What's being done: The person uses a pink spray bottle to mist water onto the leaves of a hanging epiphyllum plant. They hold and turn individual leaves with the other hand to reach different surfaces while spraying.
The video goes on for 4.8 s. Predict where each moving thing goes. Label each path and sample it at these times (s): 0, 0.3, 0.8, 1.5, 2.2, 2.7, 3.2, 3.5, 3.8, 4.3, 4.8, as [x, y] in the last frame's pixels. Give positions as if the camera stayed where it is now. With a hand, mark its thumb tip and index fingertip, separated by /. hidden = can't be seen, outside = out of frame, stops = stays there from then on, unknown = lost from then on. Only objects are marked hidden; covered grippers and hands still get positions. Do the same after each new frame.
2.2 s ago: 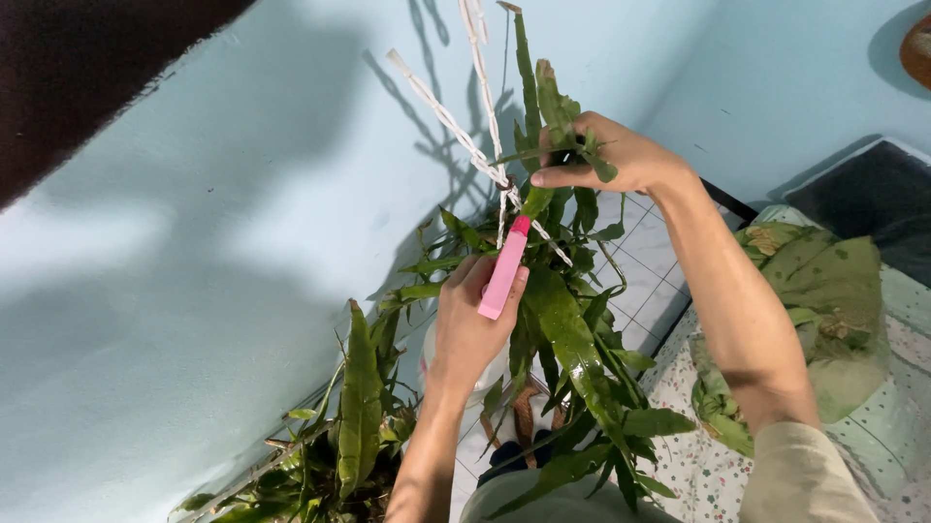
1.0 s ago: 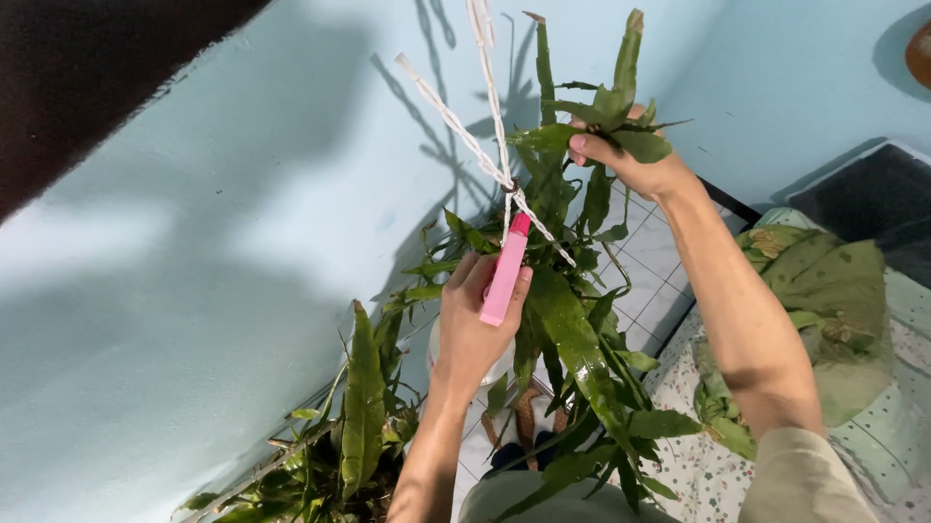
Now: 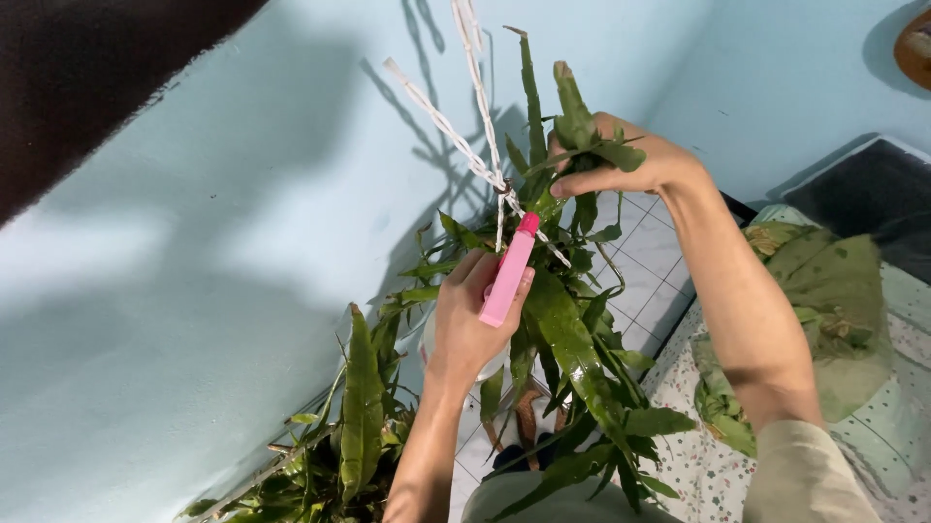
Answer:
pink spray bottle: [506, 282] [508, 283] [504, 283] [507, 304] stops
branching epiphyllum stem with leaf cluster: [585, 142] [574, 154] [559, 157] [543, 169] [542, 169] [549, 172] stops
left hand: [535, 269]/[511, 285] [536, 274]/[510, 290] [530, 268]/[505, 292] [504, 289]/[496, 312] [507, 291]/[499, 313] [519, 290]/[506, 305] stops
right hand: [547, 194]/[563, 185] [540, 195]/[546, 193] [544, 206]/[544, 196] [533, 211]/[528, 204] [532, 211]/[538, 205] [531, 217]/[558, 205] [524, 218]/[558, 205] stops

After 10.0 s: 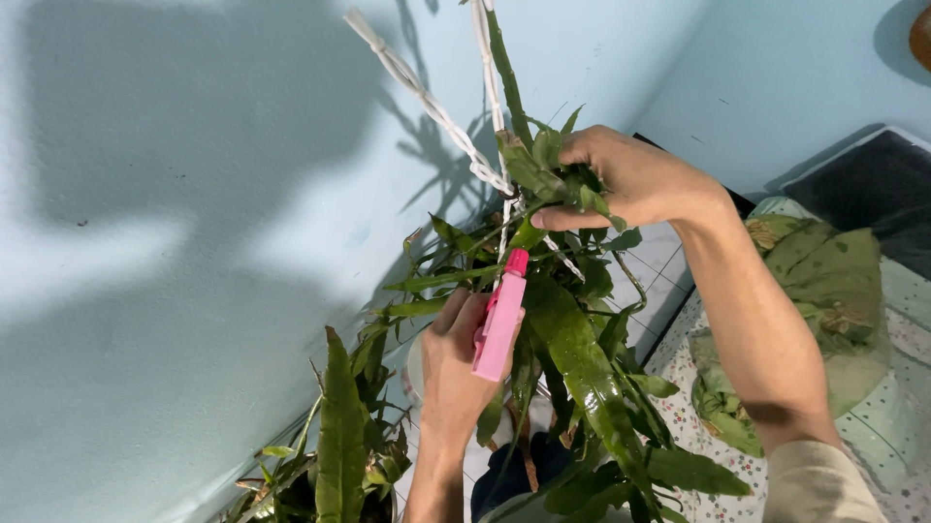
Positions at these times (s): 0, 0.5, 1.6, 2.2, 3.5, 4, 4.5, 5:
left hand: [516, 310]/[502, 314] [516, 312]/[500, 320] [512, 315]/[492, 331] [515, 316]/[495, 326] [526, 317]/[508, 323] [522, 314]/[507, 318] [524, 315]/[508, 317] [524, 314]/[503, 325]

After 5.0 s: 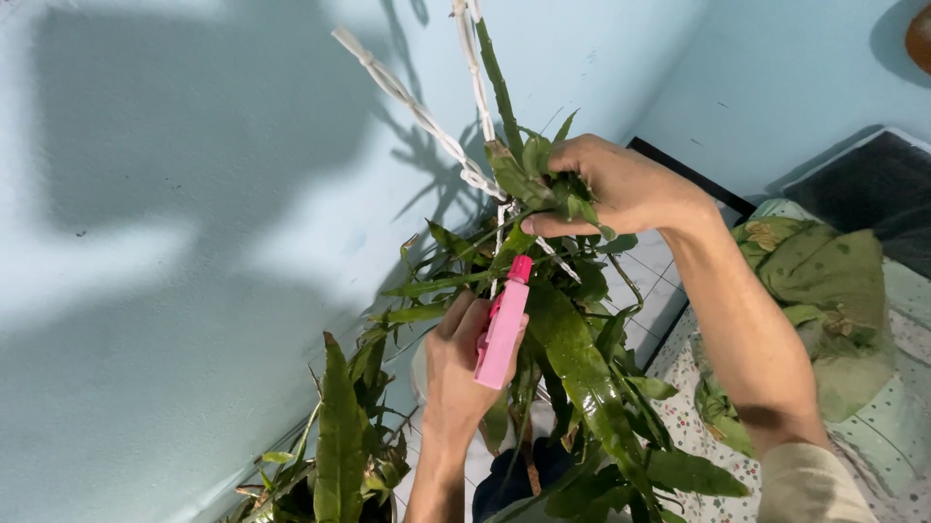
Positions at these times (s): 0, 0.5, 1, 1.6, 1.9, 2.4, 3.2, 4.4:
pink spray bottle: [500, 334] [493, 336] [494, 330] [501, 329] [502, 329] [489, 335] [494, 331] [483, 349]
left hand: [521, 315]/[501, 327] [518, 316]/[499, 323] [513, 313]/[497, 322] [515, 311]/[497, 323] [504, 315]/[494, 328] [502, 317]/[487, 329] [511, 316]/[495, 321] [505, 331]/[490, 326]

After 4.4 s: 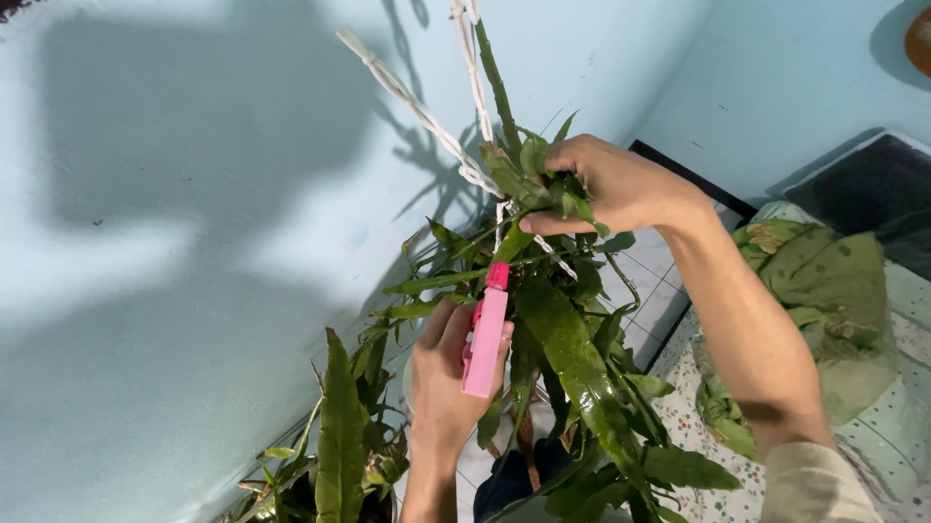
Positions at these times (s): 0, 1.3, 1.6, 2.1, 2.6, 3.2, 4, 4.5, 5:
pink spray bottle: [484, 343] [493, 301] [472, 318] [475, 326] [495, 326] stops
branching epiphyllum stem with leaf cluster: [543, 187] [579, 174] [585, 167] [588, 166] [567, 176] stops
left hand: [506, 325]/[491, 320] [510, 288]/[494, 286] [491, 304]/[480, 303] [496, 309]/[485, 306] [517, 310]/[498, 319] [518, 310]/[502, 315] [515, 307]/[499, 315] [519, 306]/[499, 300] [515, 305]/[501, 306]
right hand: [526, 234]/[561, 220] [538, 219]/[541, 206] [538, 218]/[541, 208] [551, 207]/[557, 202] [535, 221]/[555, 211] [532, 225]/[565, 216] stops

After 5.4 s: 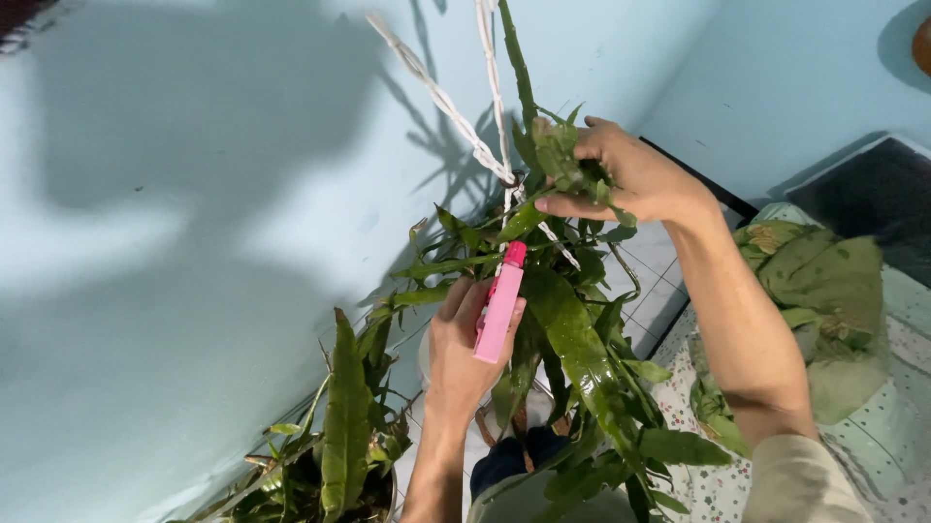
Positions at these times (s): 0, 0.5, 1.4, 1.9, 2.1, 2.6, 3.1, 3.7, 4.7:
pink spray bottle: [498, 314] [501, 312] [493, 313] [494, 306] [499, 309] [465, 340] [423, 383] [420, 422] [375, 513]
branching epiphyllum stem with leaf cluster: [569, 169] [570, 168] [562, 172] [562, 169] [566, 167] [627, 100] [637, 54] [623, 65] [623, 65]
left hand: [522, 300]/[504, 292] [523, 294]/[504, 300] [517, 295]/[500, 304] [516, 291]/[500, 299] [523, 295]/[505, 291] [489, 316]/[480, 309] [449, 357]/[450, 329] [429, 393]/[438, 372] [394, 490]/[397, 488]
right hand: [536, 211]/[567, 211] [536, 210]/[572, 206] [532, 213]/[565, 207] [532, 208]/[568, 205] [536, 205]/[566, 204] [590, 120]/[589, 126] [621, 66]/[611, 62] [686, 168]/[695, 134] [392, 375]/[354, 354]

